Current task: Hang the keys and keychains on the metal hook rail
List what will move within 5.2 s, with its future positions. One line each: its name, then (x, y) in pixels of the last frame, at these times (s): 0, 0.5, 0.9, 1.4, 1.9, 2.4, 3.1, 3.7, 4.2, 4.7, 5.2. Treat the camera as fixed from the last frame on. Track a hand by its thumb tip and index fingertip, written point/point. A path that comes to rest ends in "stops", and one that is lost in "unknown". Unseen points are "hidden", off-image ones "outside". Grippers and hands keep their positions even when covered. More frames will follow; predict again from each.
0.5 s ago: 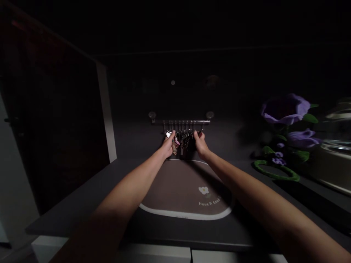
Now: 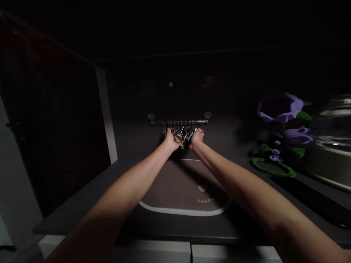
pink loop keychain: (178, 136) hidden hidden hidden hidden hidden hidden hidden hidden (155, 174) (159, 175)
brown keychain with brass clasp: (180, 144) (178, 143) (169, 190) stops
keys with red tag: (195, 145) (192, 155) (189, 165) hidden hidden hidden hidden hidden hidden hidden hidden
black key fob: (188, 141) (190, 139) (194, 174) (194, 174) hidden hidden hidden hidden hidden hidden hidden
dark leather strap keychain: (184, 140) (185, 145) (183, 174) hidden hidden hidden hidden hidden hidden hidden hidden
left hand: (169, 128)/(177, 130) (172, 124)/(177, 128) (168, 163)/(173, 155) (167, 135)/(163, 146) (146, 160)/(148, 185) (159, 159)/(154, 180) (167, 172)/(167, 172) (165, 179)/(166, 177) (166, 165)/(164, 166) (163, 155)/(161, 157) (164, 158)/(163, 159)
right hand: (200, 129)/(196, 130) (193, 123)/(187, 127) (199, 155)/(193, 152) (182, 143)/(187, 159) (208, 161)/(205, 188) (197, 157)/(192, 184) (176, 164)/(173, 163) (174, 169)/(170, 168) (173, 169)/(169, 167) (166, 165)/(166, 164) (168, 162)/(169, 163)

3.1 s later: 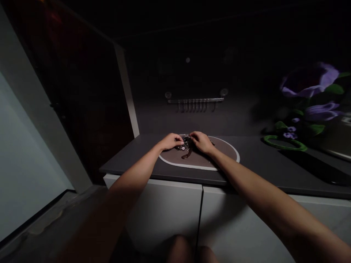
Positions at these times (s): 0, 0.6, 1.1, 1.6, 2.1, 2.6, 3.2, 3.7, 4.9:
pink loop keychain: hidden hidden hidden (174, 144) (177, 144) (177, 143) (178, 122) (175, 117) (177, 120)
left hand: (184, 143)/(184, 143) (183, 147)/(183, 147) (184, 137)/(181, 138) (181, 128)/(180, 131) (182, 131)/(181, 132) (184, 131)/(181, 131) (174, 132)/(175, 135) stops
right hand: (192, 137)/(188, 136) (190, 141)/(186, 140) (189, 141)/(185, 140) (184, 136)/(183, 136) (185, 134)/(186, 136) (185, 133)/(186, 134) (182, 112)/(183, 114) (181, 108)/(180, 110) (182, 120)/(182, 116)

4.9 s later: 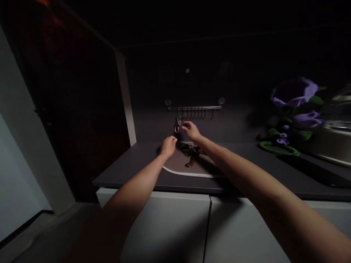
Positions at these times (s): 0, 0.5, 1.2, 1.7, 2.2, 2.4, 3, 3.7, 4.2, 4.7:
small dark keys on a ring: hidden hidden hidden hidden (187, 146) (187, 146) (189, 147) (188, 145) (188, 128) (183, 120)
left hand: (176, 140)/(177, 141) (182, 147)/(184, 146) (183, 150)/(186, 148) (183, 144)/(186, 144) (186, 143)/(188, 143) (185, 143)/(187, 143) (189, 143)/(187, 142) (188, 141)/(187, 142) (180, 141)/(179, 146) (178, 140)/(179, 146)
right hand: (182, 127)/(182, 123) (194, 147)/(192, 147) (192, 146)/(190, 147) (192, 148)/(189, 147) (189, 142)/(188, 143) (189, 142)/(189, 143) (189, 142)/(189, 142) (190, 142)/(190, 142) (188, 124)/(191, 125) (183, 114)/(185, 116)

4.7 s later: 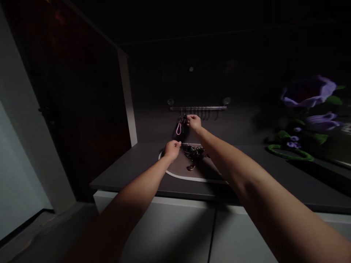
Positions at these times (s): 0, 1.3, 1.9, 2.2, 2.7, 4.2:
left hand: (181, 142)/(181, 147) (181, 143)/(181, 148) (188, 151)/(189, 152) (185, 150)/(187, 150) (182, 151)/(186, 150) (180, 147)/(183, 149)
right hand: (186, 115)/(188, 117) (188, 124)/(189, 125) (200, 144)/(198, 143) (199, 147)/(195, 145) stops

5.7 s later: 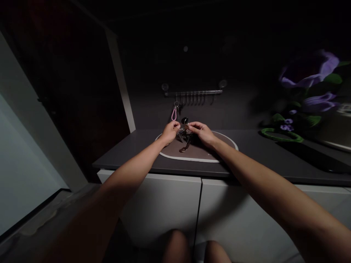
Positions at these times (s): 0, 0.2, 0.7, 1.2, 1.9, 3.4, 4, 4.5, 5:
black-headed keys on a silver ring: (185, 123) (184, 122) (184, 122) (187, 125) (189, 131) (191, 109) (184, 107) (185, 109) (184, 110)
left hand: (179, 126)/(180, 126) (179, 125)/(181, 125) (178, 125)/(179, 125) (177, 127)/(178, 129) (188, 128)/(187, 129) (179, 127)/(179, 131) (179, 128)/(180, 131) (179, 128)/(180, 131) (176, 127)/(177, 130)
right hand: (188, 127)/(187, 126) (187, 129)/(186, 127) (187, 129)/(189, 127) (194, 121)/(196, 122) (190, 124)/(191, 125) (190, 99)/(192, 103) (184, 98)/(185, 101) (187, 103)/(187, 104) (186, 102)/(186, 106)

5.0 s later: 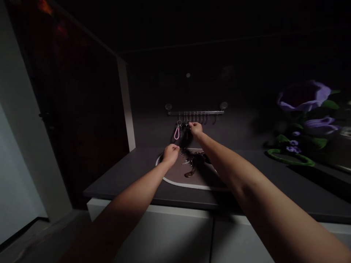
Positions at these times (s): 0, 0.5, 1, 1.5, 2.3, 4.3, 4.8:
small metal key set: hidden hidden hidden (188, 154) (189, 153) (191, 127) hidden
left hand: (178, 147)/(180, 150) (178, 152)/(179, 151) (182, 148)/(183, 147) (184, 150)/(186, 150) (187, 147)/(188, 148) (181, 139)/(182, 141) (180, 139)/(182, 140)
right hand: (188, 122)/(188, 125) (192, 131)/(191, 130) (197, 150)/(194, 149) (193, 150)/(192, 150) (193, 151)/(191, 150) (191, 119)/(190, 120) unknown

